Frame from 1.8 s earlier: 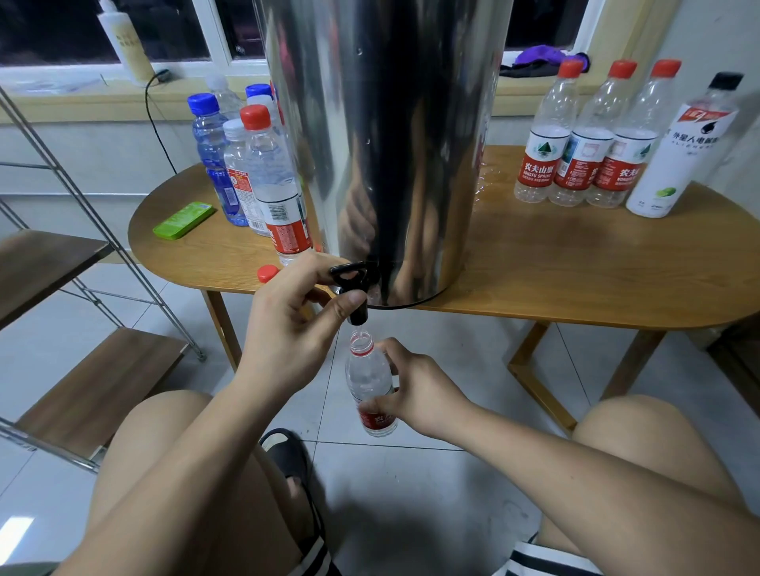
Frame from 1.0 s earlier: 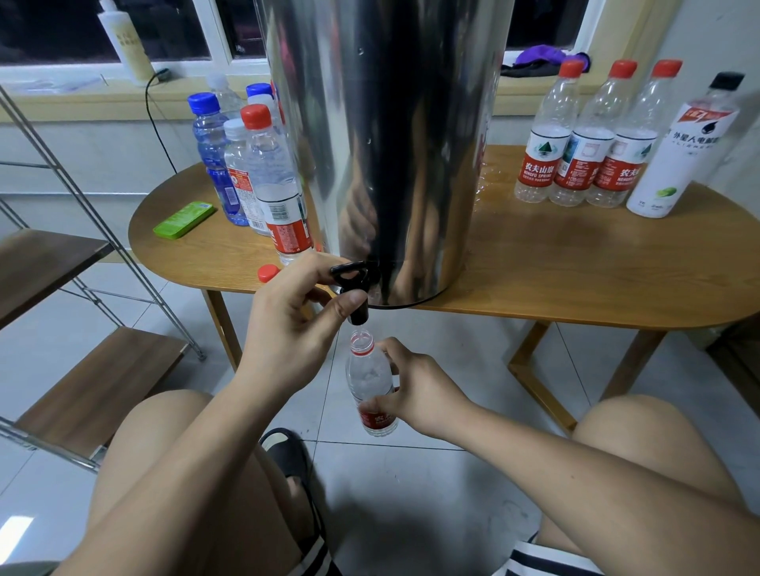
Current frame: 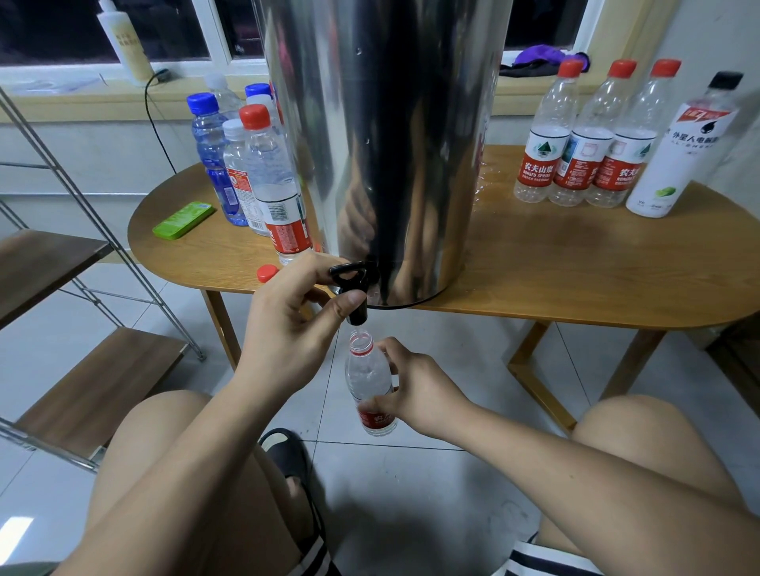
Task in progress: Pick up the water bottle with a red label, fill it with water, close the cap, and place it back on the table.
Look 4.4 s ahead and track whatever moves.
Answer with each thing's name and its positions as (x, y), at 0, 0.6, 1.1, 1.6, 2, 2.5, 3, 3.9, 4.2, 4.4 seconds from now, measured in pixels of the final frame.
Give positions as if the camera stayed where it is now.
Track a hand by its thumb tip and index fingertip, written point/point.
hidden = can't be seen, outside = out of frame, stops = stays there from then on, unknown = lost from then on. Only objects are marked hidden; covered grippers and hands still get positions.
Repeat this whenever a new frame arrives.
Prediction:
clear water bottle with red label: (370, 387) (372, 387) (372, 387) (372, 388) (371, 388) (377, 389) (383, 391) (378, 422) (380, 421) (387, 415)
red bottle cap: (266, 272) (266, 272) (266, 272) (266, 272) (266, 272) (267, 272) (312, 302) (354, 379) stops
left hand: (356, 292)/(354, 279) (357, 291)/(354, 276) (356, 292)/(354, 279) (351, 288)/(350, 267) (279, 273)/(275, 262) (281, 273)/(276, 258) (317, 307)/(313, 291) (367, 386)/(358, 367) (369, 386)/(349, 372) (362, 387)/(360, 371)
right hand: (359, 405)/(371, 357) (360, 403)/(372, 355) (358, 404)/(370, 353) (359, 405)/(371, 356) (362, 406)/(373, 360) (367, 407)/(380, 362) (371, 410)/(387, 364) (363, 444)/(377, 389) (368, 447)/(378, 392) (377, 440)/(387, 386)

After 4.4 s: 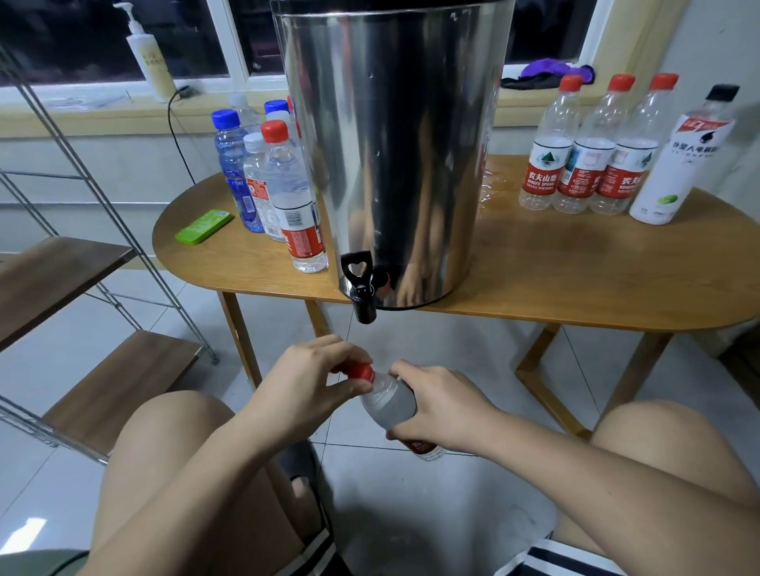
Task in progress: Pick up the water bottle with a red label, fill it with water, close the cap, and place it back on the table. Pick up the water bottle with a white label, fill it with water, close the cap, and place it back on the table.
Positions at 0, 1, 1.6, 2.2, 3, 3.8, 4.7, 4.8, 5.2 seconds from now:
clear water bottle with red label: (395, 411) (399, 392) (372, 383) (243, 222) (253, 207) stops
red bottle cap: (360, 372) (391, 337) (382, 324) (203, 144) (226, 133) stops
water bottle with white label: (679, 162) (679, 162) (679, 162) (679, 162) (679, 162) (687, 158) (682, 162) (679, 165) (635, 202)
black bottle cap: (722, 93) (722, 93) (722, 93) (722, 93) (722, 93) (728, 91) (722, 94) (721, 93) (688, 113)
left hand: (371, 383)/(370, 368) (404, 423)/(390, 369) (390, 414)/(379, 369) (276, 241)/(247, 221) (305, 281)/(283, 271) (417, 365)/(407, 362) (452, 361)/(448, 356) stops
right hand: (386, 435)/(395, 384) (388, 412)/(395, 358) (389, 408)/(393, 349) (408, 386)/(405, 361) (439, 349)/(440, 332) (636, 199)/(665, 199) (645, 188)/(693, 181) (642, 192)/(689, 186) (599, 232)/(636, 214)

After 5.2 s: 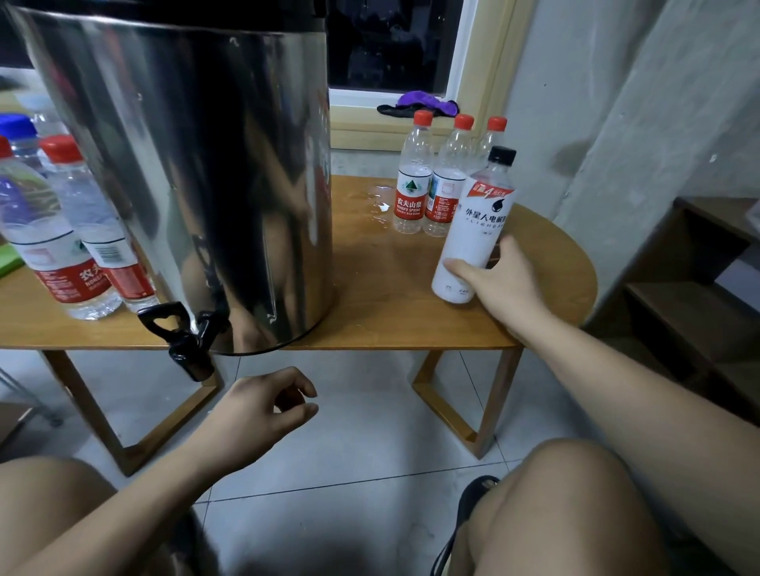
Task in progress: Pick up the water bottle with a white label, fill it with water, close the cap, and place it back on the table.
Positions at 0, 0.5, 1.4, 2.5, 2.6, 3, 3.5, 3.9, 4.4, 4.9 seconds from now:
water bottle with white label: (473, 233) (315, 401) (284, 481) (281, 458) (281, 448) (266, 454) (248, 456) (244, 444) (233, 445) (212, 451)
black bottle cap: (502, 156) (292, 325) (205, 445) (172, 471) (185, 451) (161, 465) (146, 466) (136, 442) (123, 373) (115, 332)
left hand: (314, 405)/(310, 398) (297, 449)/(296, 393) (258, 424)/(275, 385) (263, 424)/(256, 416) (252, 431)/(265, 405) (254, 409)/(237, 411) (235, 399)/(218, 426) (226, 401)/(232, 381) (176, 357)/(162, 361) (170, 325)/(161, 306)
right hand: (449, 260)/(479, 242) (317, 451)/(333, 387) (290, 488)/(293, 411) (297, 479)/(295, 405) (294, 477)/(299, 398) (282, 477)/(286, 401) (267, 478)/(271, 400) (263, 463)/(272, 390) (250, 464)/(267, 391) (233, 460)/(251, 401)

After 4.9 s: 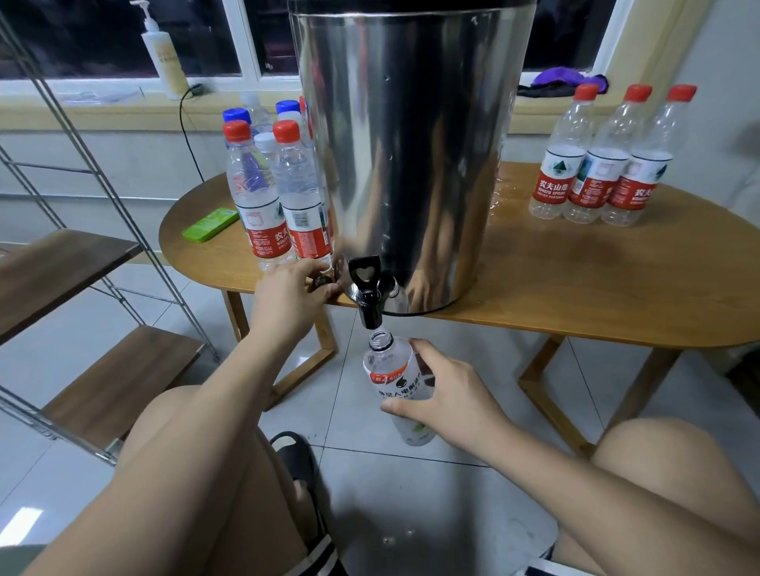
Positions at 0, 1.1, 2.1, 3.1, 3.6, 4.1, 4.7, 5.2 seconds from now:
water bottle with white label: (398, 384) (391, 386) (390, 395) stops
left hand: (332, 285)/(326, 269) (370, 299)/(373, 290) (370, 296)/(371, 288) (369, 298)/(373, 288) (369, 299)/(373, 283) (369, 301)/(374, 282) (368, 301)/(366, 284) (368, 300)/(365, 282)
right hand: (385, 404)/(399, 357) (375, 406)/(390, 353) (372, 414)/(393, 367) stops

